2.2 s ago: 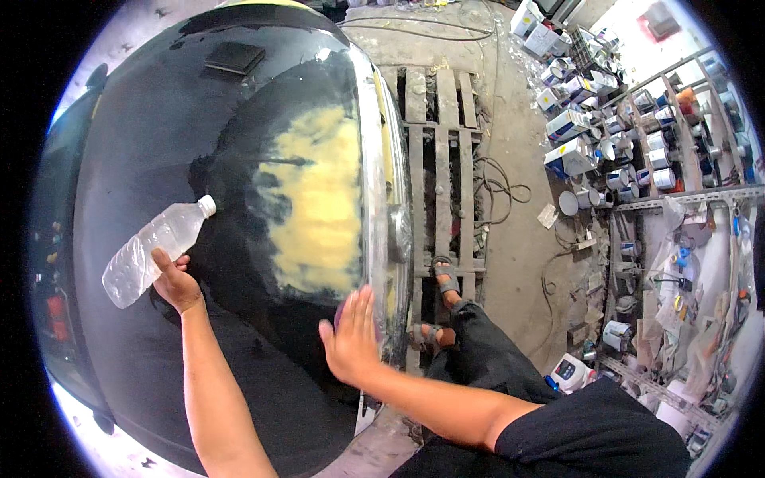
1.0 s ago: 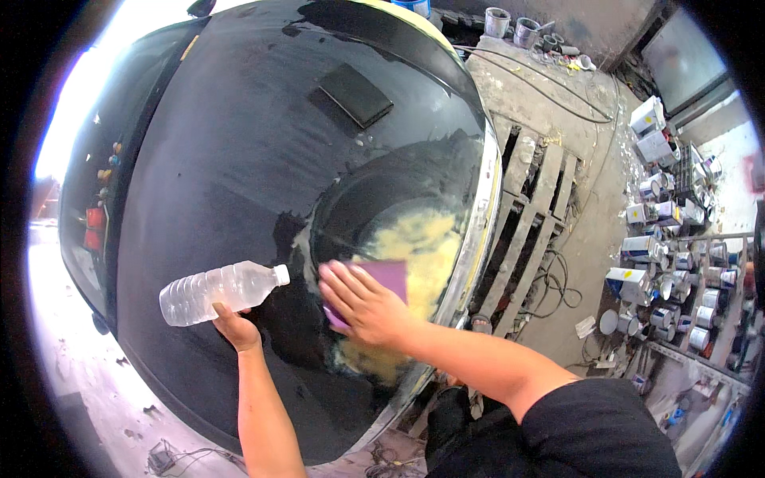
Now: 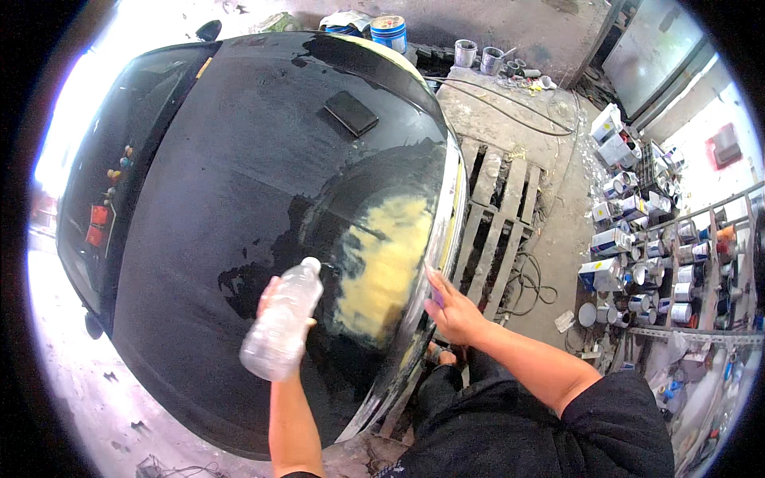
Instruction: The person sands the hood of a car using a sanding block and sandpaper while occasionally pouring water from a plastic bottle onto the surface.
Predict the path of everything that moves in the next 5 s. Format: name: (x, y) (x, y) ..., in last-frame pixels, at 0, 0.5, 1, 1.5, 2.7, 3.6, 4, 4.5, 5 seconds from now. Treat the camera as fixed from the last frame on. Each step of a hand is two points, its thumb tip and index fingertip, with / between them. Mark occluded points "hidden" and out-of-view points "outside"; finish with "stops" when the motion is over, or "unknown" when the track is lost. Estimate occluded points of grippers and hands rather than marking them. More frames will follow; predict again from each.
clear plastic water bottle: (283, 320) (407, 343) (448, 284) (482, 279) (488, 299) (490, 315) (458, 368) (485, 315) (446, 361)
purple sandpaper sheet: (436, 296) (437, 301) (439, 307) (471, 297) (488, 318) (485, 337) (459, 390) (483, 320) (441, 384)
left hand: (286, 313)/(278, 284) (371, 355)/(356, 324) (367, 221)/(329, 201) (433, 209)/(425, 182) (417, 270)/(408, 243) (416, 290)/(423, 261) (374, 385)/(360, 363) (399, 219)/(360, 198) (341, 316)/(305, 302)
right hand: (428, 302)/(431, 274) (396, 342)/(396, 305) (448, 290)/(439, 248) (482, 281)/(478, 247) (489, 305)/(474, 267) (491, 320)/(477, 284) (456, 377)/(440, 335) (487, 324)/(477, 278) (445, 372)/(435, 320)

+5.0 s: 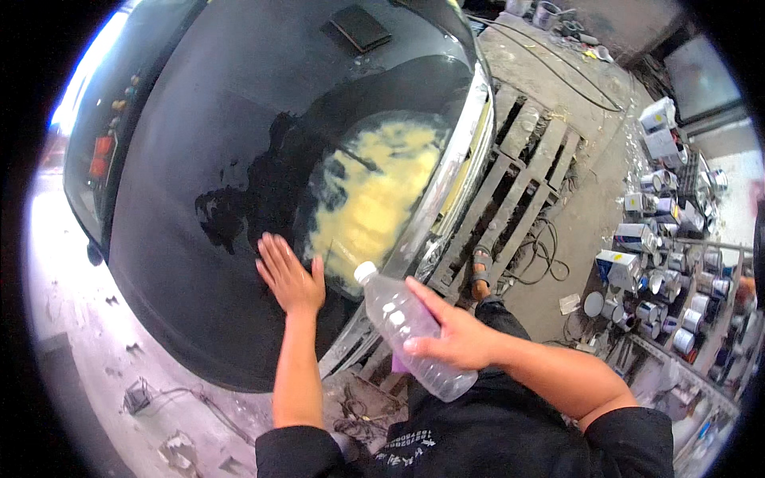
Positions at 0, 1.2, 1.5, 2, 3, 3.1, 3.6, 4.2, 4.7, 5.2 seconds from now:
clear plastic water bottle: (414, 333) (495, 279) (493, 276) (504, 242) (504, 274) (503, 276) (516, 222) (526, 181) (519, 168) (521, 183)
purple sandpaper sheet: (402, 360) (481, 291) (481, 290) (491, 251) (493, 288) (493, 291) (509, 221) (516, 185) (505, 167) (510, 185)
left hand: (315, 255)/(276, 237) (429, 248)/(429, 210) (455, 246)/(447, 210) (461, 210)/(452, 185) (447, 253)/(433, 228) (444, 257)/(432, 234) (476, 241)/(462, 214) (486, 164)/(480, 131) (476, 180)/(473, 153) (475, 129)/(475, 101)
right hand: (408, 347)/(413, 279) (497, 280)/(493, 252) (495, 273)/(495, 241) (506, 240)/(504, 214) (508, 261)/(494, 248) (507, 263)/(492, 247) (525, 208)/(509, 202) (530, 172)/(522, 155) (526, 153)/(515, 150) (531, 169)/(513, 165)

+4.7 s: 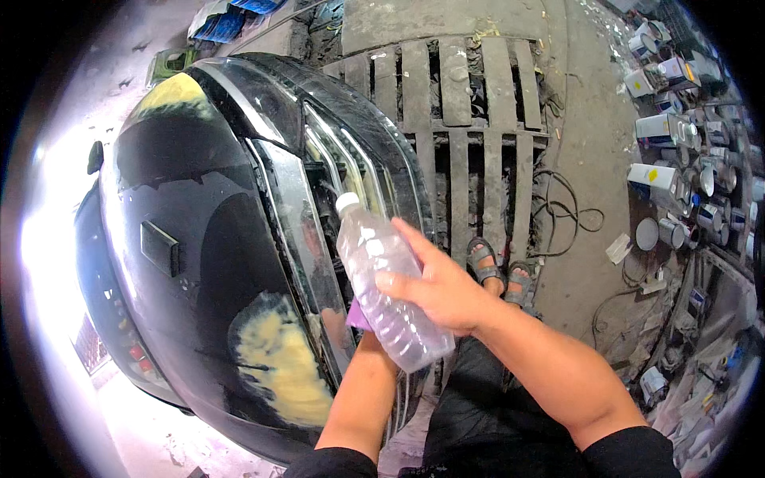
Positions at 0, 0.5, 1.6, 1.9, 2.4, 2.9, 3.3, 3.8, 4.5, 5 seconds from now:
clear plastic water bottle: (391, 284) (408, 302) (443, 364) (436, 351) (461, 368) (466, 331) (473, 352) (453, 301) (459, 310) (462, 323)
purple sandpaper sheet: (361, 313) (382, 331) (431, 389) (424, 377) (453, 394) (455, 357) (465, 378) (439, 329) (448, 338) (452, 351)
left hand: (393, 254)/(366, 231) (358, 182)/(331, 149) (420, 303)/(391, 278) (418, 285)/(385, 261) (421, 335)/(386, 329) (430, 299)/(401, 288) (427, 315)/(406, 307) (417, 249)/(397, 229) (428, 246)/(388, 231) (421, 259)/(384, 252)
right hand: (375, 277)/(389, 225) (397, 295)/(405, 244) (433, 363)/(438, 308) (426, 353)/(431, 295) (448, 371)/(445, 332) (454, 330)/(450, 289) (461, 349)/(455, 317) (443, 299)/(438, 256) (448, 308)/(437, 270) (453, 321)/(441, 274)

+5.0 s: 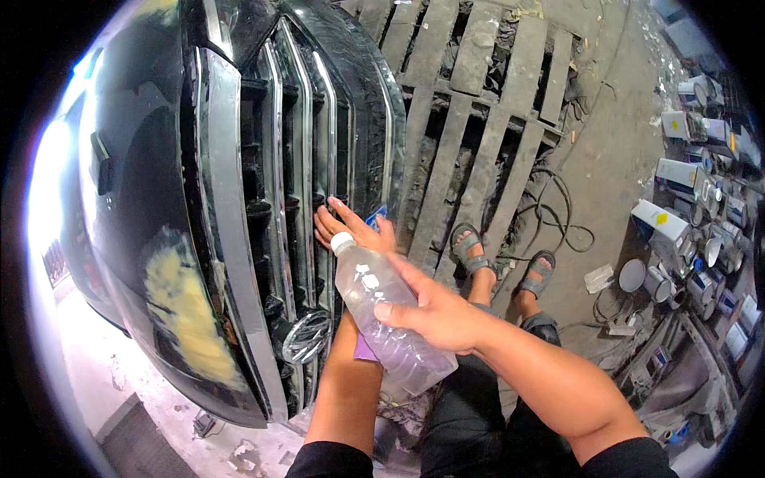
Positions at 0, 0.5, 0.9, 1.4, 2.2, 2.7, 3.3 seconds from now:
clear plastic water bottle: (391, 315) (400, 340) (403, 366) (393, 363) (364, 425) (353, 439) (345, 438)
purple sandpaper sheet: (368, 347) (383, 372) (391, 392) (387, 364) (363, 429) (352, 442) (342, 440)
left hand: (376, 222)/(332, 201) (378, 257)/(333, 242) (371, 307)/(345, 298) (371, 297)/(331, 290) (337, 360)/(306, 361) (330, 376)/(312, 368) (327, 375)/(305, 370)
right hand: (377, 312)/(385, 246) (382, 348)/(385, 285) (387, 370)/(391, 320) (379, 366)/(388, 317) (354, 434)/(361, 386) (344, 445)/(353, 405) (337, 445)/(346, 408)

